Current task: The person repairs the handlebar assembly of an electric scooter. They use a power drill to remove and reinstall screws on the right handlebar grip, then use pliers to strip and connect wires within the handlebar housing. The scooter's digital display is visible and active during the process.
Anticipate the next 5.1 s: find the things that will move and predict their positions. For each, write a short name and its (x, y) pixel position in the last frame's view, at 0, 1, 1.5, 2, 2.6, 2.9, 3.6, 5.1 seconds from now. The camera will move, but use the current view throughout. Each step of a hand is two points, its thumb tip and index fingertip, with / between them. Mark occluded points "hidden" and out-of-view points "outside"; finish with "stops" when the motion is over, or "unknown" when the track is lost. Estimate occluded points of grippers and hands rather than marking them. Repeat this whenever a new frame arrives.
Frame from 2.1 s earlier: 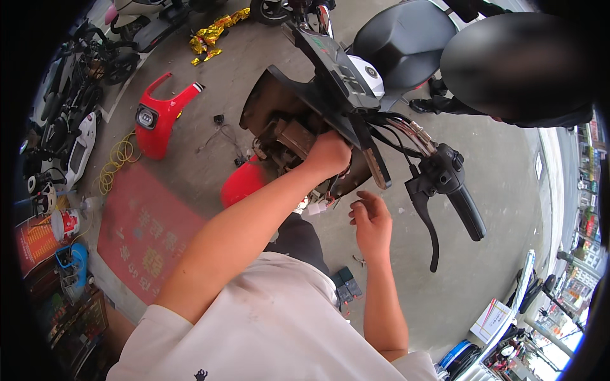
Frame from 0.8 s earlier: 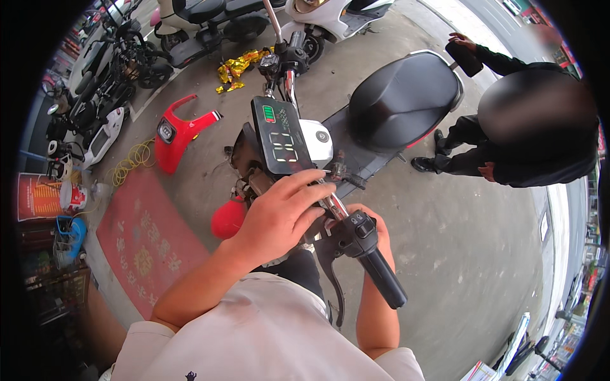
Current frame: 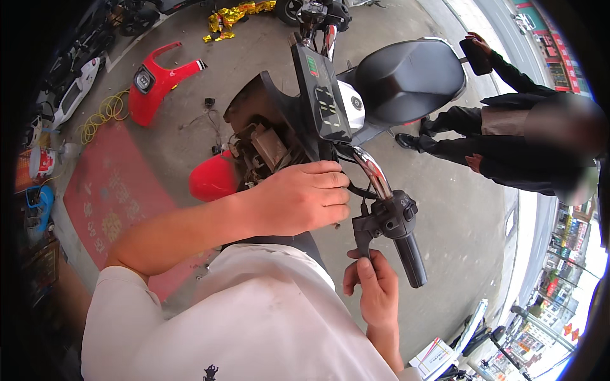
left hand: (332, 215)/(345, 208) (347, 239)/(349, 220) (347, 229)/(350, 218) (350, 232)/(353, 214) (344, 239)/(346, 224) (342, 235)/(344, 224) (337, 234)/(344, 227) (339, 228)/(342, 222)
right hand: (364, 259)/(348, 259) (371, 255)/(364, 242) (371, 254)/(371, 243) (380, 251)/(363, 228) (370, 262)/(362, 236) (366, 253)/(362, 233) (360, 234)/(350, 237) (377, 244)/(379, 224)

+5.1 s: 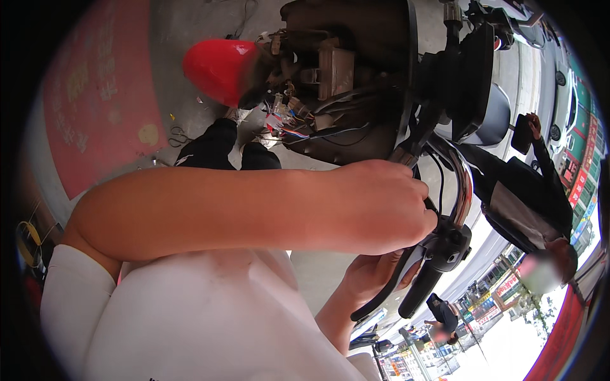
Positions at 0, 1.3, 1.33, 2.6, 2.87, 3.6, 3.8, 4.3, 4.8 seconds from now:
needle-nose pliers with red and black handles: hidden hidden hidden (264, 227) (264, 227) (274, 220) (266, 244) (324, 289) (390, 228)
black brake cable with metal end: hidden (379, 205) (378, 210) hidden hidden hidden hidden (404, 194) (422, 192)
left hand: (394, 224)/(400, 218) (365, 231)/(381, 228) (360, 228)/(379, 228) (424, 66)/(438, 74) (434, 121)/(438, 109) unknown
right hand: (398, 249)/(405, 229) (385, 287)/(355, 236) (384, 286)/(352, 237) (216, 232)/(212, 229) (208, 209)/(206, 206) (257, 209)/(256, 208) (248, 232)/(252, 224) (267, 238)/(278, 225) (323, 220)/(349, 209)

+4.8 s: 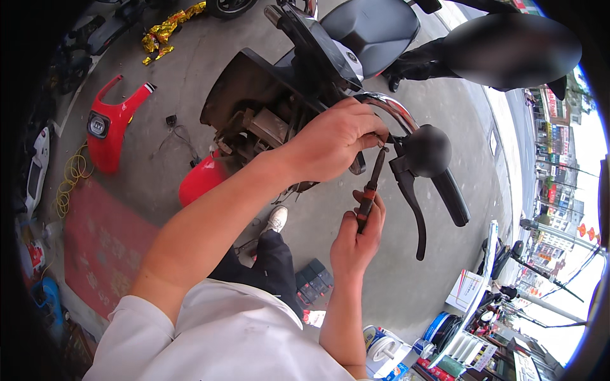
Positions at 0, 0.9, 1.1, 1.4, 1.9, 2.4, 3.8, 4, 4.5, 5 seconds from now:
needle-nose pliers with red and black handles: (371, 189) (357, 183) (357, 184) (335, 219) (343, 208) (348, 212) (389, 247) (394, 248) (392, 213) (466, 218)
black brake cable with metal end: (379, 143) (379, 144) (381, 146) (367, 157) (363, 150) (364, 153) (383, 192) (386, 191) (396, 158) (379, 113)
left hand: (373, 141)/(380, 138) (373, 141)/(382, 140) (375, 143)/(383, 142) (366, 151)/(371, 151) (361, 154)/(362, 156) (364, 156)/(362, 159) (366, 191)/(376, 184) (366, 190)/(384, 186) (381, 158)/(393, 153) (376, 118)/(381, 107)
right hand: (352, 216)/(360, 194) (344, 199)/(353, 188) (343, 199)/(352, 189) (343, 236)/(337, 218) (365, 233)/(346, 216) (369, 230)/(351, 218) (409, 251)/(385, 250) (408, 253)/(391, 252) (355, 220)/(368, 211) (354, 190)/(368, 181)

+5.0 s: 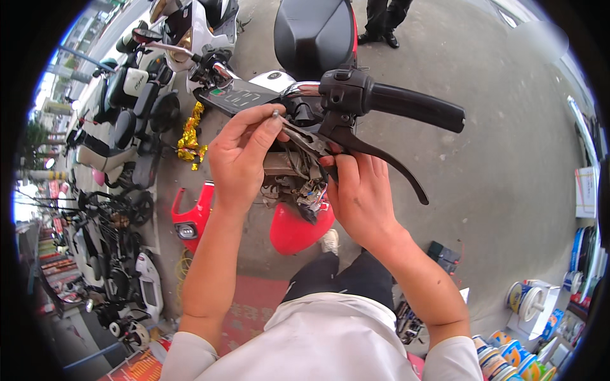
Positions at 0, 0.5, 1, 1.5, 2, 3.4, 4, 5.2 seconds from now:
needle-nose pliers with red and black handles: (315, 147) (312, 150) (354, 172) (368, 178) (387, 174) (329, 186) (317, 194) (319, 101)
black brake cable with metal end: (276, 114) (287, 127) (297, 135) (320, 145) (328, 144) (324, 151) (318, 154) (308, 159)
left hand: (274, 121)/(277, 109) (282, 134)/(290, 115) (300, 146)/(303, 126) (313, 154)/(308, 140) (332, 150)/(322, 147) (308, 143)/(325, 142) (301, 144)/(317, 145) (294, 148)/(308, 153)
right hand: (335, 175)/(335, 160) (338, 175)/(342, 164) (349, 183)/(356, 180) (355, 200)/(365, 199) (381, 198)/(393, 204) (372, 188)/(389, 203) (358, 194)/(377, 202) (360, 117)/(382, 98)

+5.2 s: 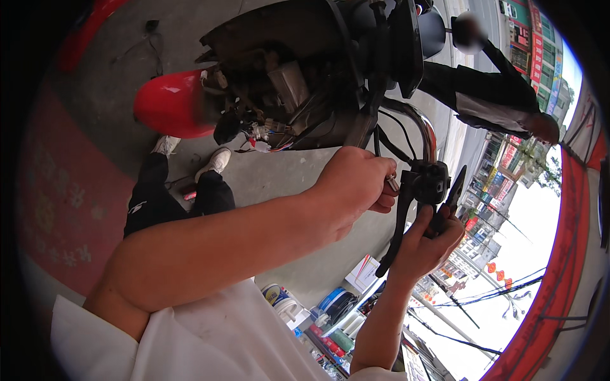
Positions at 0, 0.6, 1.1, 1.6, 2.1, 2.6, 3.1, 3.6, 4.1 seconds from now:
needle-nose pliers with red and black handles: (450, 203) (449, 203) (449, 199) (448, 199) (464, 234) (291, 193) (302, 190) (341, 182) (341, 182)
scooter handlebar with digital display: (402, 57) (402, 57) (402, 57) (402, 57) (402, 57) (391, 49) (405, 53) (406, 51) (407, 46)
black brake cable with metal end: (392, 184) (391, 185) (390, 182) (398, 176) (392, 161) (351, 139) (366, 149) (364, 152) (371, 136)
left hand: (393, 162)/(394, 178) (391, 164)/(392, 180) (389, 167)/(383, 178) (412, 151)/(401, 169) (407, 137)/(393, 155) (371, 118)/(357, 123) (380, 109)/(410, 101) (375, 108)/(400, 98) (381, 104)/(397, 97)
right hand: (427, 205)/(442, 217) (425, 204)/(441, 217) (425, 202)/(441, 212) (423, 204)/(438, 215) (449, 231)/(444, 230) (290, 197)/(290, 201) (423, 207)/(361, 206) (433, 231)/(381, 244) (433, 235)/(366, 230)

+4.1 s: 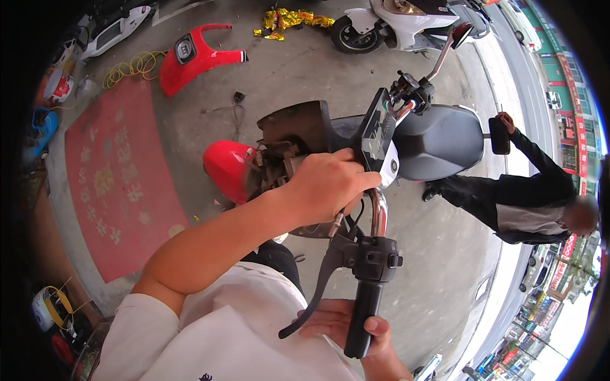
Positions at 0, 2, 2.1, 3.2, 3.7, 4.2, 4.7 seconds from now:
scooter handlebar with digital display: (383, 141) (380, 148) (381, 147) (383, 154) (393, 168) (386, 179) (376, 164)
left hand: (351, 194)/(365, 188) (353, 197)/(356, 192) (354, 195)/(357, 191) (344, 215)/(337, 238) (341, 213)/(345, 228) (374, 260)/(377, 263) (346, 272)/(345, 274)
right hand: (375, 325)/(311, 303) (382, 323)/(316, 281) (382, 322)/(315, 280) (378, 309)/(313, 280) (363, 322)/(339, 296) (402, 321)/(391, 300) (426, 291)/(420, 281)

